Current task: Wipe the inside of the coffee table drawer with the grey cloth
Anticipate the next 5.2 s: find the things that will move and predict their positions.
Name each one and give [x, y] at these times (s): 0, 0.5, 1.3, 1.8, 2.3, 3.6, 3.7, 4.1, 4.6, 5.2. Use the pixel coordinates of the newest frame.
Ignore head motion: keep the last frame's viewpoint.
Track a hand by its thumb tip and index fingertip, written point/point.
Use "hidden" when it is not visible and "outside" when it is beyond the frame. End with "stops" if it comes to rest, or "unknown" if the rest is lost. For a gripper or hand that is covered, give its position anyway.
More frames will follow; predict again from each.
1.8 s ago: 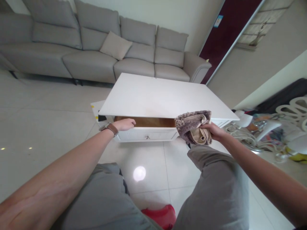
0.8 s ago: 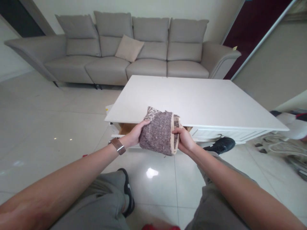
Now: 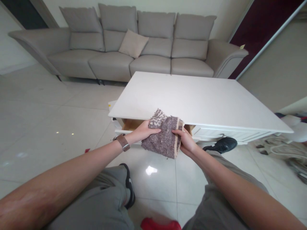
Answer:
left hand: [163, 130]/[161, 122] [163, 135]/[163, 125] [163, 135]/[162, 126] stops
right hand: [172, 131]/[172, 125] [172, 135]/[172, 128] stops

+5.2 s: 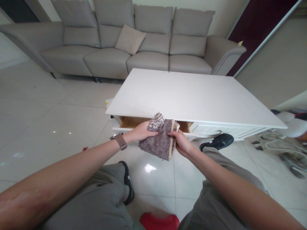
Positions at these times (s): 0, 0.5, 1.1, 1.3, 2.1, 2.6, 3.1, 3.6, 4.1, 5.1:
grey cloth with beige trim: [159, 137] [159, 137] [159, 138] [159, 138] [163, 135] [161, 137] [162, 135] [168, 131] [167, 121] [172, 93]
left hand: [160, 133]/[160, 125] [160, 134]/[160, 125] [159, 134]/[160, 125] [159, 134]/[160, 125] [157, 130]/[155, 122] [164, 132]/[161, 122] [160, 129]/[164, 125] [167, 128]/[169, 125] [162, 125]/[169, 113] [153, 100]/[149, 91]
right hand: [168, 134]/[167, 127] [169, 134]/[168, 127] [168, 135]/[167, 128] [169, 136]/[167, 128] [168, 136]/[167, 127] [166, 138]/[163, 129] [163, 136]/[163, 127] [168, 131]/[169, 126] [176, 129]/[173, 116] [176, 102]/[182, 100]

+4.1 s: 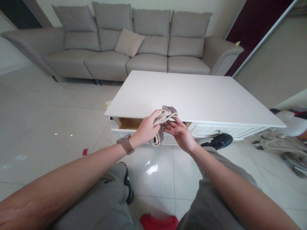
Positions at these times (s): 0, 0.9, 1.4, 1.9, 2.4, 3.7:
grey cloth with beige trim: [163, 121] [169, 94] [174, 103] stops
white-fronted wooden drawer: [139, 130] [139, 130] [155, 132] [157, 131] [156, 128] [146, 133]
left hand: [159, 126]/[166, 114] [150, 101]/[146, 92] [143, 139]/[150, 115] [140, 133]/[148, 114] [142, 122]/[149, 112] [158, 175]/[164, 164]
right hand: [172, 129]/[169, 117] [174, 103]/[179, 100] [179, 111]/[182, 103] [180, 135]/[180, 111] [179, 126]/[179, 111] [207, 168]/[199, 159]

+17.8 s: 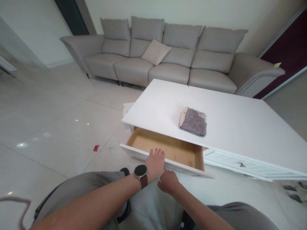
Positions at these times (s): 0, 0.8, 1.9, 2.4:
white-fronted wooden drawer: [166, 152] [165, 154] [161, 162] [166, 165]
left hand: [164, 165]/[164, 153] [161, 163]/[161, 166] [154, 182]/[155, 185] [177, 159]/[179, 152]
right hand: [160, 180]/[159, 173] [179, 170]/[176, 171] [174, 193]/[170, 192] [174, 213]/[169, 199]

